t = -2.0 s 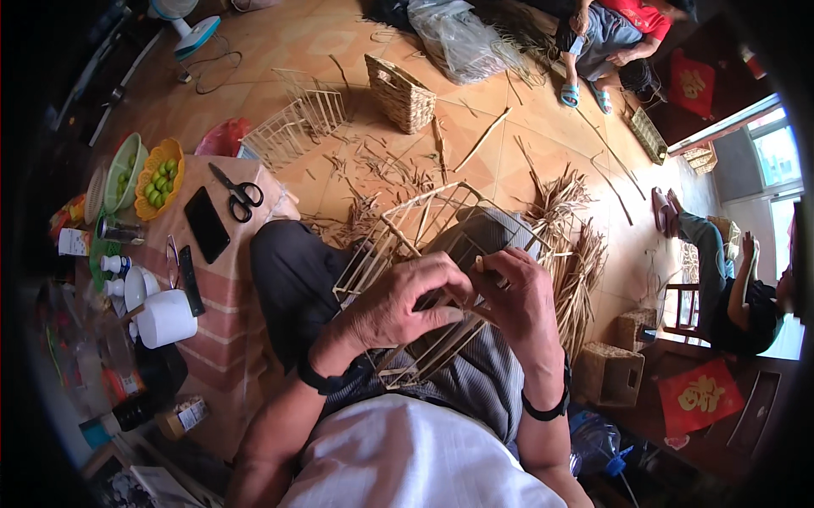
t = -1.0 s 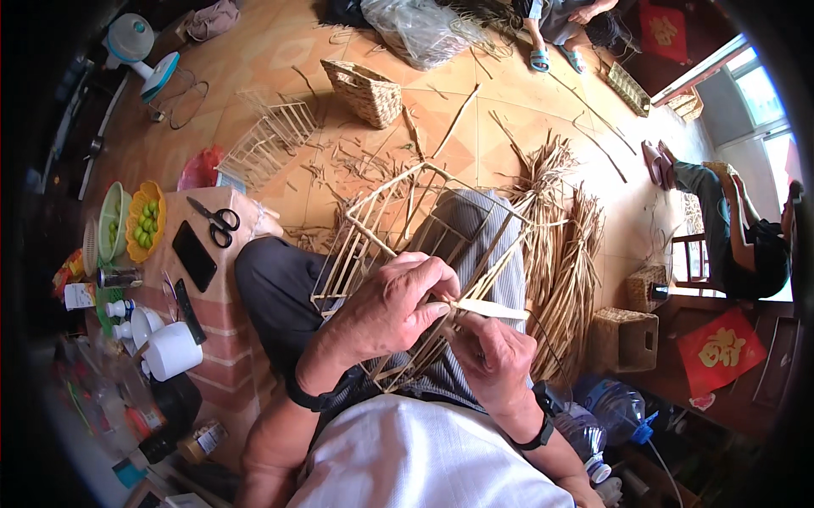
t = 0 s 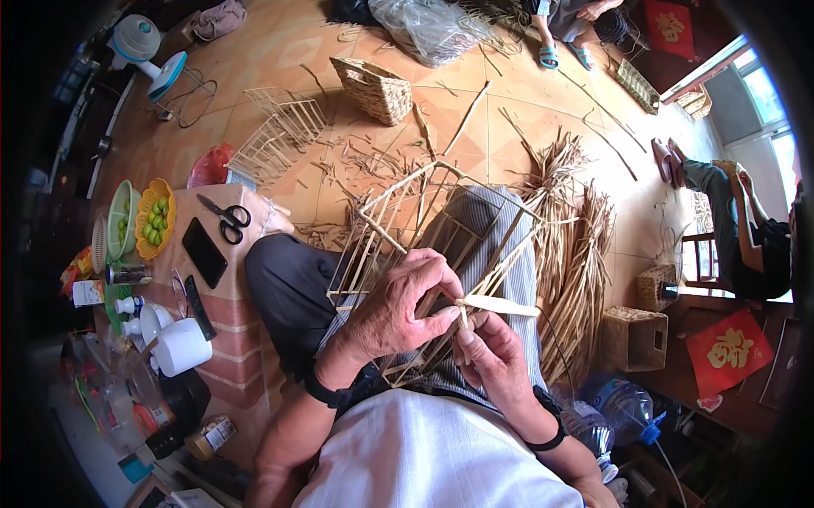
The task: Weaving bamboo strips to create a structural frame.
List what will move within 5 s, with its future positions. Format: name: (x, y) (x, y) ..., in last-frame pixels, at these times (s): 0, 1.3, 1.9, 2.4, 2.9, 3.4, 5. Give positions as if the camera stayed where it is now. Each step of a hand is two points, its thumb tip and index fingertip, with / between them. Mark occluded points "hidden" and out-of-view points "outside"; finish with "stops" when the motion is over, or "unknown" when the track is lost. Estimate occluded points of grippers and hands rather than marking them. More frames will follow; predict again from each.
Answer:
open wire basket frame: (432, 258) (427, 249) (430, 246) (449, 246) (437, 249) (427, 255) (443, 252)
long flat straw strip: (496, 305) (483, 303) (477, 303) (461, 308) (454, 307) (455, 292) (482, 228)
left hand: (454, 311)/(454, 294) (469, 312)/(469, 298) (464, 307)/(472, 289) (447, 306)/(451, 277) (435, 306)/(428, 267) (447, 310)/(437, 272) (457, 308)/(461, 296)
right hand: (463, 330)/(462, 339) (481, 265)/(494, 254) (468, 326)/(477, 298) (453, 324)/(460, 317) (454, 329)/(456, 314) (446, 306)/(465, 295) (496, 170)/(506, 164)

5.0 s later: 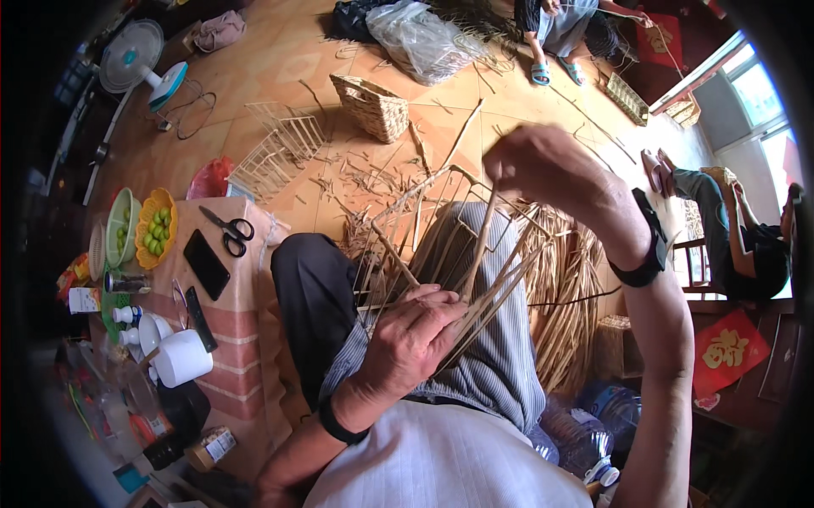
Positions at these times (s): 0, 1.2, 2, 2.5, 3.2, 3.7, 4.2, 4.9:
long flat straw strip: (481, 241) (490, 238) (474, 234) (457, 227) (458, 249) (478, 334) (499, 369) (534, 367)
left hand: (458, 318)/(463, 305) (454, 319)/(459, 304) (450, 327)/(451, 312) (441, 328)/(460, 303) (465, 328)/(466, 316) (467, 323)/(466, 315) (466, 323)/(464, 314) (479, 327)/(467, 320)
right hand: (493, 187)/(502, 181) (458, 328)/(479, 319) (455, 331)/(470, 313) (470, 332)/(472, 319) (480, 349)/(486, 339) (472, 356)/(480, 346) (504, 372)/(501, 402) (557, 380)/(542, 398)

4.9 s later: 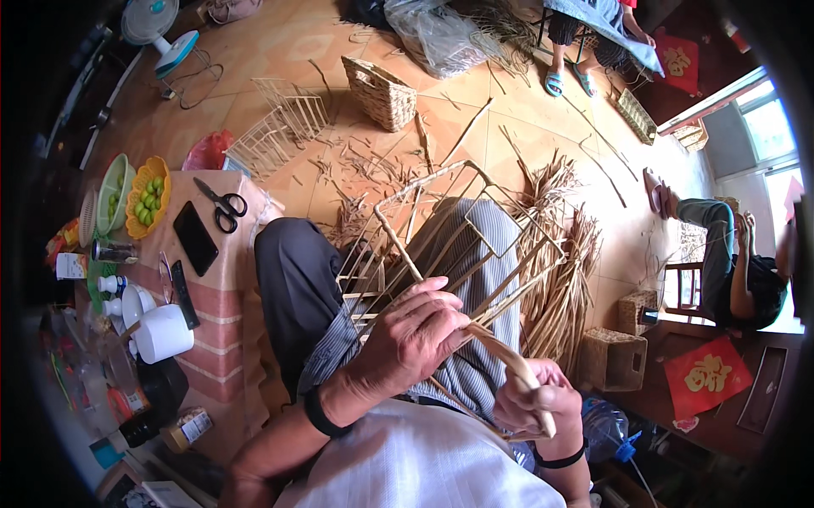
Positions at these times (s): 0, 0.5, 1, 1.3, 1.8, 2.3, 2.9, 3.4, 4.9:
open wire basket frame: (452, 263) (447, 256) (442, 256) (441, 253) (445, 252) (445, 252) (447, 254) (449, 252) (432, 258)
long flat straw strip: (524, 375) (537, 376) (496, 304) (474, 286) (478, 207) (448, 238) (463, 324) (483, 365) (448, 214)
left hand: (471, 328)/(460, 320) (464, 323)/(451, 315) (457, 323)/(453, 315) (447, 321)/(457, 309) (456, 316)/(460, 301) (460, 324)/(464, 313) (463, 326)/(470, 300) (458, 317)/(457, 292) (461, 289)/(447, 270)
right hand: (548, 390)/(530, 406) (505, 358)/(511, 348) (479, 250)/(489, 251) (485, 231)/(493, 234) (512, 133)/(528, 117) (464, 334)/(478, 320) (447, 346)/(467, 336) (477, 329)/(472, 333) (462, 240)/(483, 248)

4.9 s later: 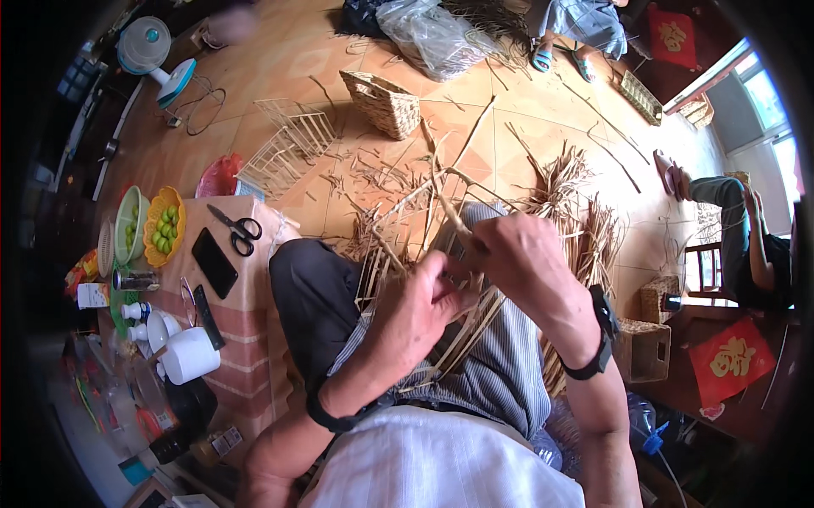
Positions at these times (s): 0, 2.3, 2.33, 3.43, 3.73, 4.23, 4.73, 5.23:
open wire basket frame: (443, 267) (437, 271) (437, 271) (434, 272) (433, 273) (431, 272) (433, 272) (426, 267)
long flat straw strip: (455, 222) (508, 340) (508, 340) (457, 278) (430, 256) (451, 224) (461, 180) (480, 207)
left hand: (473, 296)/(458, 278) (453, 296)/(445, 280) (451, 295)/(445, 280) (447, 287)/(451, 293) (445, 270)/(443, 286) (451, 281)/(449, 262) (448, 277)/(448, 254) (451, 274)/(452, 251)
right hand: (471, 246)/(493, 253) (482, 283)/(475, 303) (478, 276)/(471, 297) (456, 279)/(449, 249) (449, 218)/(460, 214) (450, 171)/(450, 176) (453, 97)/(440, 113) (447, 140)/(456, 156)

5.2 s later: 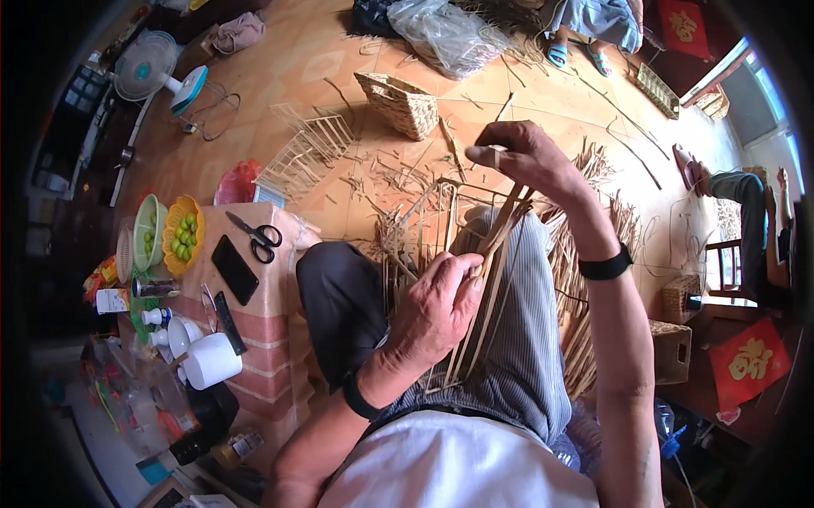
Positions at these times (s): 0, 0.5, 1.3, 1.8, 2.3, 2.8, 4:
open wire basket frame: (452, 274) (462, 277) (471, 273) (475, 271) (470, 278) (473, 278) (464, 274)
long flat straw strip: (506, 213) (548, 206) (512, 239) (487, 303) (485, 318) (517, 332) (532, 333)
left hand: (476, 282)/(478, 258) (488, 296)/(493, 270) (492, 301)/(501, 281) (501, 304)/(501, 280) (498, 289)/(501, 275) (501, 294)/(503, 272) (471, 292)/(472, 292)
right hand: (471, 144)/(480, 159) (571, 128)/(563, 148) (495, 319)/(514, 299) (495, 323)/(523, 286) (469, 334)/(493, 305) (524, 318)/(528, 313) (569, 351)/(557, 363)

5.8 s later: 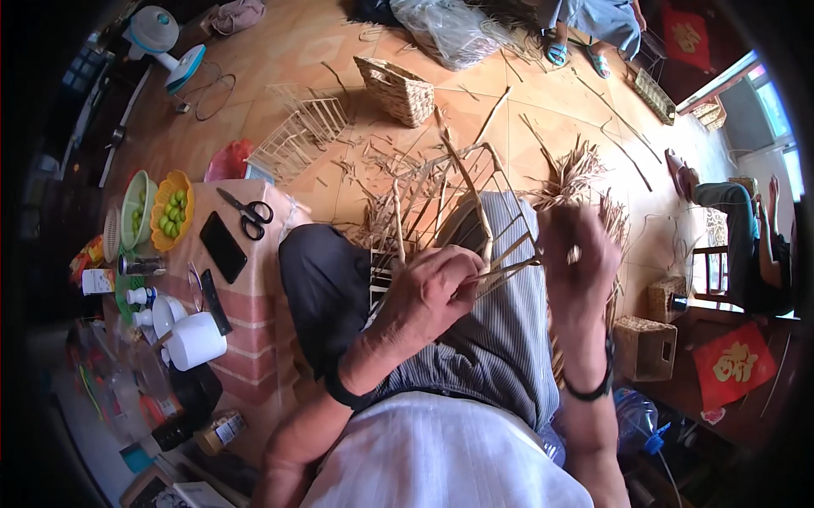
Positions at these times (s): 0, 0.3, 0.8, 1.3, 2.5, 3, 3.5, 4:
long flat straw strip: (473, 197) (442, 227) (454, 275) (458, 299) (520, 308) (503, 229) (466, 206) (474, 271)
left hand: (471, 281)/(471, 272) (470, 280)/(480, 256) (466, 282)/(479, 255) (470, 276)/(483, 265) (469, 298)/(469, 281) (479, 303)/(487, 268) (481, 285)/(482, 269) (477, 275)/(473, 261)
right hand: (538, 216)/(550, 222) (482, 304)/(497, 285) (462, 301)/(483, 280) (450, 311)/(472, 291) (544, 207)/(513, 225) (534, 135)/(493, 142) (483, 305)/(498, 276) (451, 318)/(473, 306)

